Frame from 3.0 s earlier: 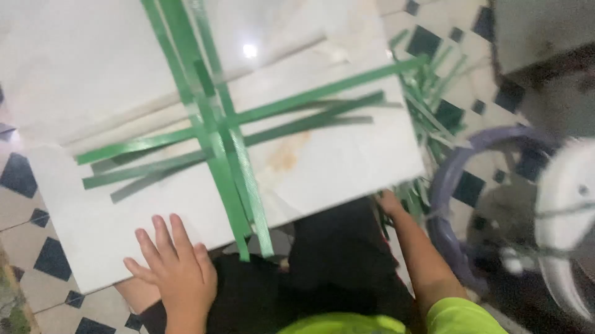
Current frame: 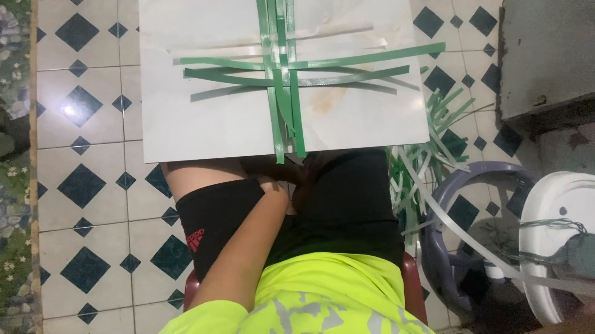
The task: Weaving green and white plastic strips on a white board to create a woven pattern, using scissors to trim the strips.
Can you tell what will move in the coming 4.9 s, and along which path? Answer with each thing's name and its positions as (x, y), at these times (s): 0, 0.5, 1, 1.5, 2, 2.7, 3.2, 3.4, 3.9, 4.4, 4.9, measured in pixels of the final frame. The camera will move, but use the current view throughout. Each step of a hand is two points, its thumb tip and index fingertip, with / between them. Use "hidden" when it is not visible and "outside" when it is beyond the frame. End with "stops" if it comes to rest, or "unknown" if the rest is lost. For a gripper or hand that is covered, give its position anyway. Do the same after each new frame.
long white plastic strip: hidden hidden (525, 256) (485, 233) (382, 142) (472, 115) (460, 106) (467, 108) (440, 71) (366, 51) (363, 65)
left hand: (274, 198)/(269, 196) (273, 191)/(267, 189) (285, 187)/(283, 179) (350, 221)/(360, 203) (363, 226)/(377, 222) (376, 193)/(386, 198) (367, 176)/(378, 180) (379, 175)/(389, 176) (363, 93)/(359, 106) (352, 60)/(352, 49) (339, 63)/(341, 61)

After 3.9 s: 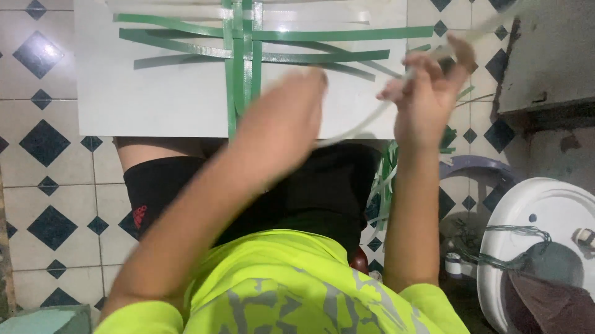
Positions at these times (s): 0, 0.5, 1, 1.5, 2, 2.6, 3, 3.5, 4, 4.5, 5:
long white plastic strip: (414, 74) (338, 39) (336, 53) (342, 54) (333, 61) (329, 57) (320, 55) (315, 55) (317, 55) (404, 82) (450, 63)
left hand: (315, 95)/(311, 109) (327, 44)/(329, 31) (317, 45)/(320, 42) (307, 47)/(320, 35) (318, 50)/(321, 39) (308, 33)/(317, 34) (313, 36)/(319, 24) (316, 34)/(319, 33) (316, 37)/(320, 37) (313, 37)/(315, 41) (280, 72)/(268, 45)
right hand: (425, 55)/(451, 37) (345, 38)/(342, 9) (346, 46)/(348, 28) (354, 47)/(362, 37) (346, 50)/(352, 38) (330, 46)/(330, 55) (320, 59)/(313, 60) (312, 66)/(315, 60) (314, 78)/(319, 71) (401, 83)/(407, 76) (437, 59)/(444, 59)

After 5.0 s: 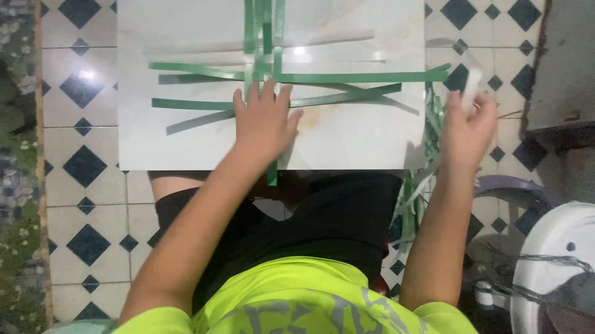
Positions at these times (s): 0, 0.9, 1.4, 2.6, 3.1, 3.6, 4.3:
long white plastic strip: (468, 100) (422, 79) (412, 81) (285, 76) (278, 64) (278, 62) (280, 59)
woven green and white strips: (263, 75) (256, 78) (251, 80) (259, 77) (255, 72) stops
left hand: (298, 111)/(287, 87) (286, 131)/(289, 105) (283, 128)/(282, 100) (234, 80)/(239, 50) (237, 80)/(231, 48) (237, 78)/(236, 48) (231, 79)/(235, 47)
right hand: (454, 96)/(461, 96) (411, 73)/(420, 76) (403, 72)/(411, 79) (268, 80)/(285, 63) (262, 71)/(271, 49) (259, 74)/(274, 27) (258, 75)/(281, 57)

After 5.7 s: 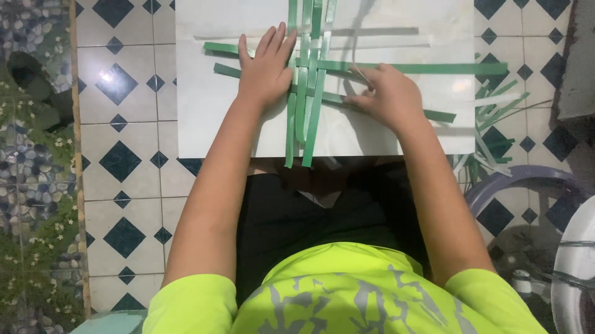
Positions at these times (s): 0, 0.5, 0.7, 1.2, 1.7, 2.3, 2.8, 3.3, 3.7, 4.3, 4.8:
long white plastic strip: (366, 83) (358, 85) (353, 82) (359, 73) (335, 68) (328, 49) (331, 52) (331, 54) (328, 51) (332, 50) (333, 48)
left hand: (284, 68)/(295, 32) (311, 67)/(302, 37) (302, 59)/(303, 37) (304, 61)/(304, 46) (315, 69)/(304, 36) (316, 67)/(308, 30) (315, 68)/(316, 35) (314, 65)/(314, 36) (296, 53)/(295, 25) (298, 55)/(298, 28) (294, 58)/(296, 27)
right hand: (344, 101)/(350, 69) (341, 90)/(348, 92) (346, 86)/(349, 85) (346, 79)/(352, 72) (339, 67)/(338, 56) (330, 50)/(335, 19) (337, 46)/(339, 49) (332, 48)/(343, 61) (333, 46)/(336, 24) (336, 47)/(337, 48) (337, 48)/(337, 42)

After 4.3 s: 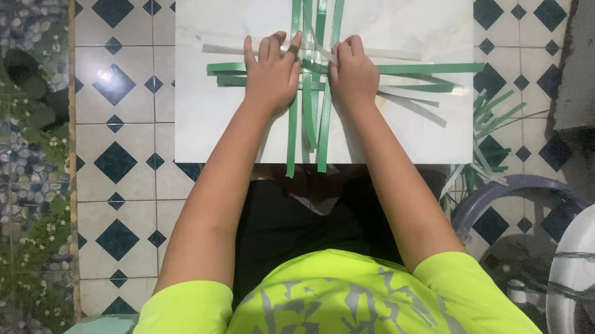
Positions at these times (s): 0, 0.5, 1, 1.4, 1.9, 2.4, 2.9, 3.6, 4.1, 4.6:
long white plastic strip: (332, 58) (333, 56) (334, 58) (345, 82) (349, 81) (353, 82) (347, 64) (341, 55) (333, 51) (329, 51)
left hand: (298, 62)/(299, 35) (294, 65)/(297, 35) (293, 65)/(292, 56) (302, 66)/(308, 43) (292, 77)/(307, 42) (300, 75)/(307, 46) (299, 71)/(308, 47) (301, 70)/(310, 46) (299, 70)/(308, 45) (300, 72)/(298, 37)
right hand: (336, 56)/(337, 56) (337, 56)/(337, 50) (341, 62)/(337, 50) (334, 95)/(347, 79) (344, 82)/(347, 91) (342, 86)/(351, 81) (336, 72)/(348, 46) (329, 78)/(338, 41) (325, 72)/(330, 31) (326, 71)/(329, 54)

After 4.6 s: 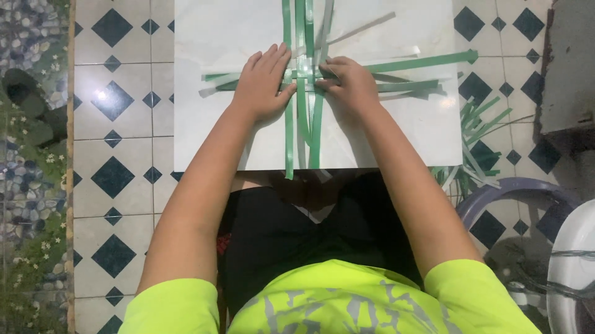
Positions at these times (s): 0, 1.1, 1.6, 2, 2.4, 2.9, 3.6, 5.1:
long white plastic strip: (321, 63) (345, 58) (328, 68) (324, 66) (339, 43) (331, 43) (335, 38) hidden
woven green and white strips: (304, 71) (307, 72) (306, 70) (305, 69) (308, 68) (312, 60) stops
left hand: (294, 83)/(291, 50) (285, 82)/(284, 52) (292, 98)/(289, 47) (294, 96)/(294, 46) (302, 85)/(286, 55) (306, 78)/(293, 57) (304, 79)/(292, 57) (299, 74)/(300, 65)
right hand: (319, 82)/(321, 66) (350, 71)/(339, 54) (319, 93)/(323, 57) (312, 91)/(319, 56) (349, 61)/(335, 41) (344, 58)/(330, 27) (348, 53)/(341, 33) outside

